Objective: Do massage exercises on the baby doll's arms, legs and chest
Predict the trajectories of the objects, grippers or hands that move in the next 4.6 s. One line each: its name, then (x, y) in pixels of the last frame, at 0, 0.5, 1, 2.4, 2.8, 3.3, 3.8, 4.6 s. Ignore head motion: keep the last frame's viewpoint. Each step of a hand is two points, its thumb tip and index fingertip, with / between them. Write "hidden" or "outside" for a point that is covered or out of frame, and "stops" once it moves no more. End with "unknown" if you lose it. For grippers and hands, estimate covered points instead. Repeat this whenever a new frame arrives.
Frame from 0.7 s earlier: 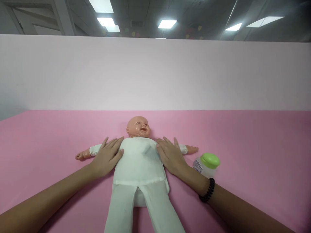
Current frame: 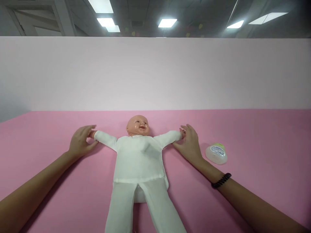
left hand: (99, 139)/(95, 126) (114, 143)/(115, 134) (117, 146)/(116, 132) (119, 150)/(125, 141) (109, 137)/(108, 132) (111, 138)/(109, 134) (123, 153)/(126, 144) (121, 150)/(124, 140)
right hand: (171, 140)/(179, 128) (177, 136)/(175, 131) (165, 145)/(165, 134) (163, 151)/(156, 142) (171, 138)/(174, 132) (171, 137)/(173, 132) (162, 157)/(154, 150) (163, 151)/(161, 141)

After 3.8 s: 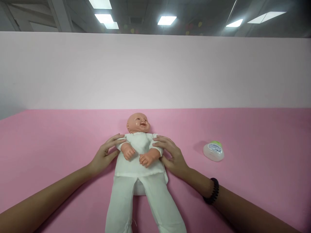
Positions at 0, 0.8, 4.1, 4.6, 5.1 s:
left hand: (122, 150)/(126, 141) (120, 147)/(123, 138) (118, 121)/(113, 122) (107, 156)/(106, 146) (117, 127)/(115, 120)
right hand: (160, 153)/(153, 147) (162, 148)/(160, 138) (157, 130)/(160, 128) (177, 150)/(176, 145) (164, 123)/(166, 118)

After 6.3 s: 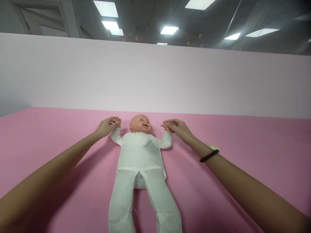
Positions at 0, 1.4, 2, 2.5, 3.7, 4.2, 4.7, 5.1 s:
small clear bottle with green cap: (213, 150) (213, 150) (212, 152) (211, 153) (222, 146) stops
left hand: (118, 124)/(119, 121) (118, 125)/(116, 129) (94, 138)/(94, 137) (95, 145)/(90, 140) (125, 214)/(127, 207) outside/(115, 206) (108, 218)/(115, 196) (142, 182)/(135, 163)
right hand: (165, 125)/(166, 123) (162, 127)/(162, 127) (194, 144)/(196, 143) (205, 140)/(214, 139) (184, 154)/(184, 148) (190, 143)/(191, 139) (186, 138)/(187, 135) (152, 146)/(149, 139)

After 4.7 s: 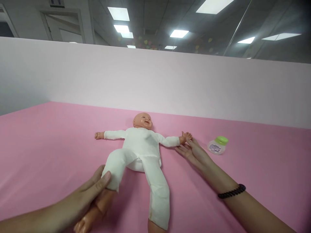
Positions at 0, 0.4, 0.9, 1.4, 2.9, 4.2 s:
baby doll in white outfit: (140, 150) (143, 146) (140, 145) stops
left hand: (115, 178)/(119, 172) (140, 162)/(136, 150) (106, 210)/(113, 184) unknown
right hand: (183, 136)/(185, 133) (151, 138)/(150, 132) (177, 133)/(179, 133) (177, 135)/(178, 133) (152, 135)/(151, 128) (177, 134)/(178, 130)

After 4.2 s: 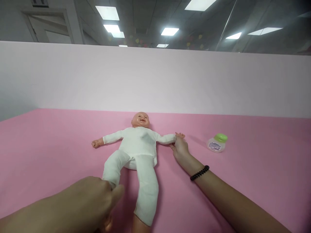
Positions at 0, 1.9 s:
left hand: (99, 215)/(103, 213) (107, 196)/(101, 197)

